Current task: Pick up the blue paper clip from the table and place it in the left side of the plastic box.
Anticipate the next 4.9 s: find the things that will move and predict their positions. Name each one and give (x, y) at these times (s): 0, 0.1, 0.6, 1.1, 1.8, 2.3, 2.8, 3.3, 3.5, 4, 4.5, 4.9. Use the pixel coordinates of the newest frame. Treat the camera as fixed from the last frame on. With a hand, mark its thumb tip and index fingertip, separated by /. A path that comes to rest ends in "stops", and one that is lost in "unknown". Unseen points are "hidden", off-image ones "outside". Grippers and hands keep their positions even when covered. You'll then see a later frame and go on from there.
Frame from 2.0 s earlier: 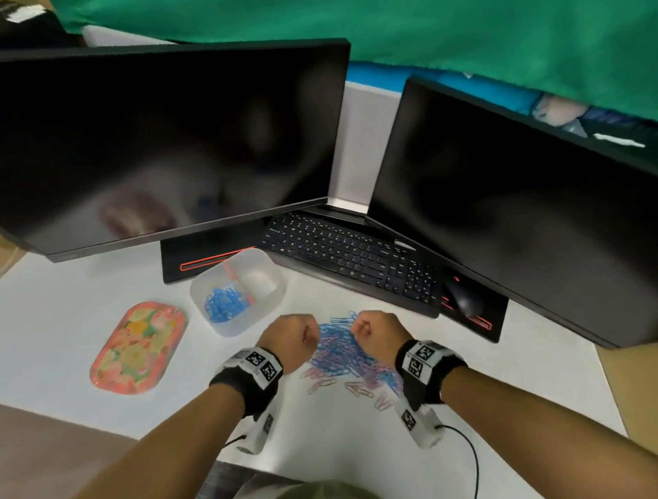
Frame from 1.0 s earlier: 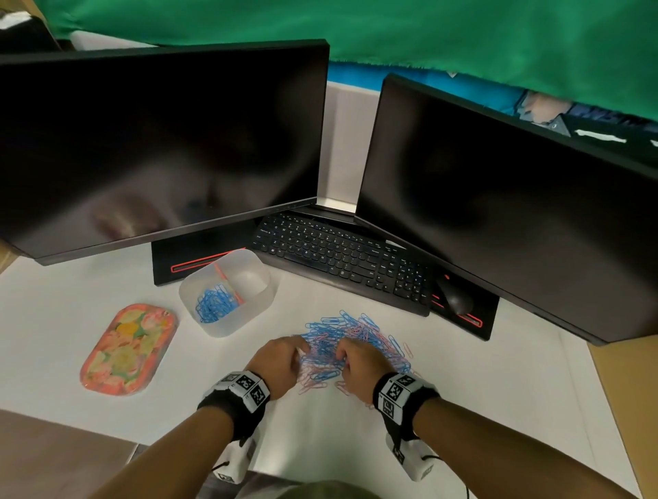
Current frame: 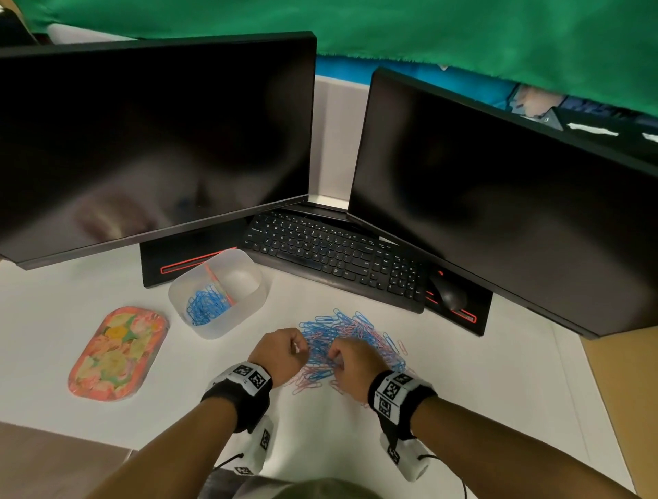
pile of blue and pink paper clips: (341, 346) (341, 346) (341, 346) (341, 346) (341, 346) (341, 346) (341, 346) (341, 346) (341, 346) (341, 346) (349, 348) (357, 361)
small bunch of blue paper clips: hidden hidden hidden hidden (286, 343) (198, 303) hidden hidden hidden hidden hidden hidden
small bunch of blue paper clips: hidden hidden hidden hidden (331, 347) (251, 311) hidden hidden hidden hidden hidden hidden
left hand: (304, 351)/(304, 354) (306, 360)/(310, 362) (316, 368)/(320, 368) (303, 351)/(315, 339) (289, 322)/(298, 339) (189, 275)/(205, 274) (193, 264)/(206, 262) (297, 344)/(308, 349) (315, 367)/(320, 370) (325, 374)/(327, 367) (326, 369)/(325, 371) (310, 371)/(313, 373)
right hand: (340, 363)/(332, 359) (340, 365)/(333, 360) (351, 348)/(339, 344) (341, 371)/(335, 368) (333, 345)/(329, 354) (236, 305)/(233, 310) (232, 280)/(230, 282) (341, 327)/(334, 335) (365, 349)/(353, 353) (381, 370)/(374, 350) (340, 383)/(337, 340) (372, 399)/(368, 348)

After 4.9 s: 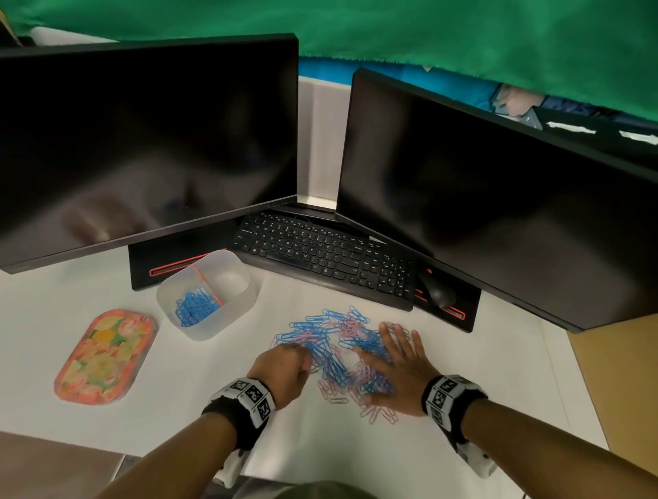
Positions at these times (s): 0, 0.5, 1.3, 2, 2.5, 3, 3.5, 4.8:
small bunch of blue paper clips: hidden hidden hidden hidden (287, 332) (214, 308) hidden hidden
small bunch of blue paper clips: hidden hidden hidden hidden (357, 335) (278, 311) hidden hidden
left hand: (300, 370)/(303, 372) (291, 343)/(301, 343) (308, 349)/(319, 346) (296, 338)/(309, 339) (287, 326)/(297, 325) (208, 282)/(221, 286) (160, 271)/(171, 277) (277, 353)/(286, 352)
right hand: (362, 397)/(357, 347) (359, 344)/(349, 343) (360, 351)/(348, 347) (356, 348)/(345, 346) (356, 326)/(345, 326) (264, 294)/(262, 297) (198, 279)/(200, 281) (339, 352)/(336, 358)

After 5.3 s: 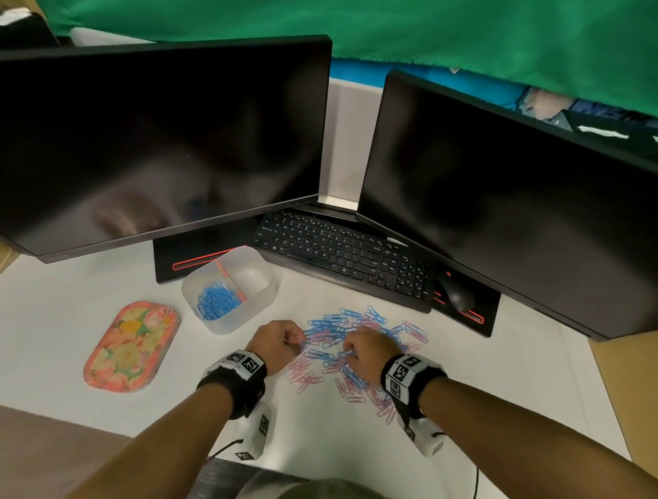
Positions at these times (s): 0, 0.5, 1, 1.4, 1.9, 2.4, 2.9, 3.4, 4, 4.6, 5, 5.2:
small bunch of blue paper clips: hidden hidden hidden hidden hidden hidden hidden (308, 337) (293, 330) (277, 322) (209, 295) (203, 298)
small bunch of blue paper clips: hidden hidden hidden hidden hidden (365, 343) hidden hidden hidden (316, 328) (252, 292) (226, 287)
left hand: (296, 347)/(303, 346) (297, 342)/(305, 335) (305, 339)/(310, 335) (306, 336)/(313, 334) (317, 349)/(328, 343) (318, 351)/(322, 351) (317, 340)/(332, 328) (323, 340)/(313, 346) (313, 347)/(319, 351) (283, 309)/(292, 308) (214, 276)/(220, 277) (199, 274)/(207, 274)
right hand: (349, 353)/(347, 351) (363, 355)/(345, 346) (354, 350)/(352, 350) (354, 348)/(367, 348) (358, 334)/(359, 335) (354, 331)/(360, 336) (355, 335)/(355, 333) (359, 331)/(355, 335) (367, 350)/(347, 349) (312, 316)/(313, 325) (240, 281)/(236, 281) (229, 279)/(216, 277)

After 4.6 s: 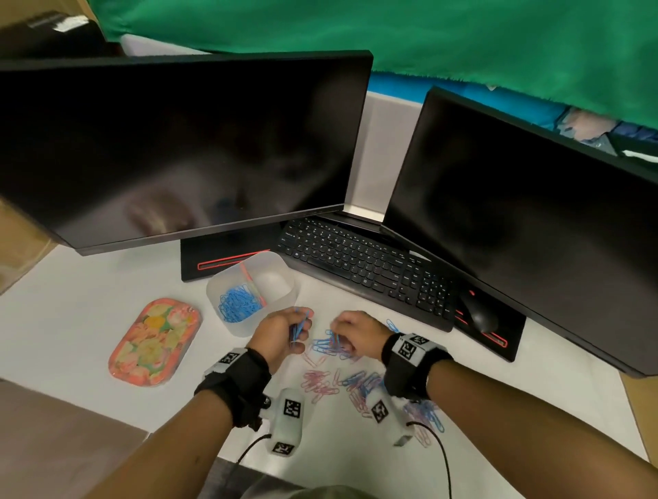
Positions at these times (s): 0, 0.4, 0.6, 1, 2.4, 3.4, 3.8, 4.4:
small bunch of blue paper clips: (297, 330) (234, 298) (227, 300) hidden hidden hidden hidden hidden
small bunch of blue paper clips: (335, 339) (275, 298) (250, 292) hidden hidden hidden hidden hidden
left hand: (304, 318)/(313, 317) (240, 279)/(245, 281) (225, 276)/(233, 277) (241, 270)/(243, 266) (332, 355)/(340, 352) (316, 346)/(320, 349) (311, 350)/(313, 352) (308, 351)/(313, 354)
right hand: (332, 326)/(333, 335) (264, 286)/(261, 287) (253, 284)/(241, 281) (274, 279)/(267, 273) (373, 372)/(369, 377) (367, 350)/(353, 353) (370, 359)/(362, 360) (379, 368)/(363, 361)

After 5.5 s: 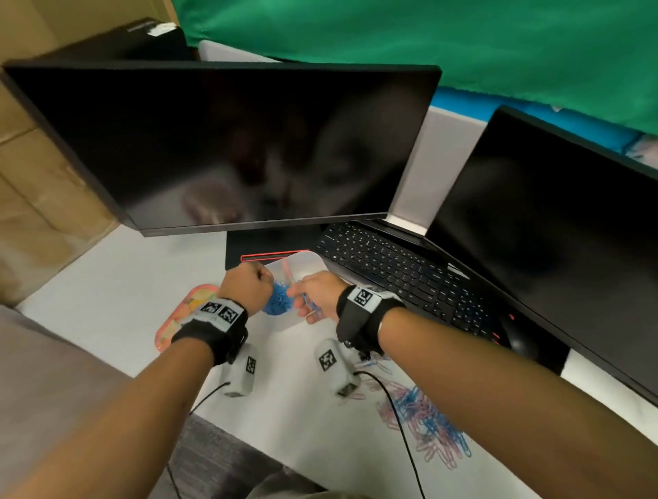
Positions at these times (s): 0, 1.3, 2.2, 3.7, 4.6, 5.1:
left hand: (263, 274)/(269, 281) (359, 356)/(364, 352) (360, 349)/(376, 344) (367, 343)/(388, 346) (384, 351)/(389, 353) (367, 348)/(375, 355)
right hand: (291, 295)/(292, 298) (422, 383)/(406, 382) (424, 387)/(411, 369) (425, 363)/(409, 347) (424, 357)/(411, 339) (418, 378)/(409, 379)

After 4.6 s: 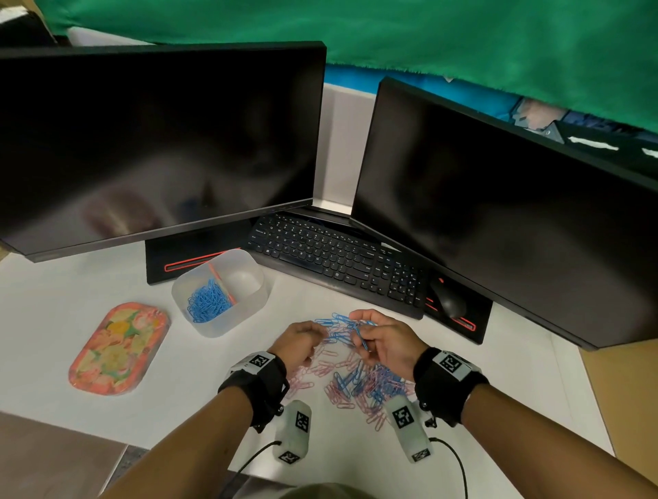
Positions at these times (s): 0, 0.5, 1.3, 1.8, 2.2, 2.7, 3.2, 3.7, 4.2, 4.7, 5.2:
small bunch of blue paper clips: hidden hidden hidden hidden hidden (276, 335) (188, 297) hidden hidden hidden hidden
small bunch of blue paper clips: (362, 339) hidden hidden hidden hidden (318, 322) (213, 280) hidden hidden hidden hidden
left hand: (324, 336)/(328, 337) (307, 336)/(316, 342) (331, 364)/(340, 359) (348, 383)/(350, 386) (336, 367)/(341, 371) (279, 322)/(294, 319) (188, 264)/(193, 271) (271, 303)/(282, 301) (296, 338)/(300, 336) (293, 338)/(302, 340) (290, 326)/(304, 327)
right hand: (360, 333)/(347, 319) (359, 355)/(351, 357) (366, 372)/(362, 377) (377, 354)/(360, 352) (377, 351)/(367, 349) (314, 311)/(303, 306) (215, 275)/(203, 269) (324, 299)/(316, 303) (363, 375)/(353, 370) (371, 366)/(355, 365) (364, 361)/(359, 364)

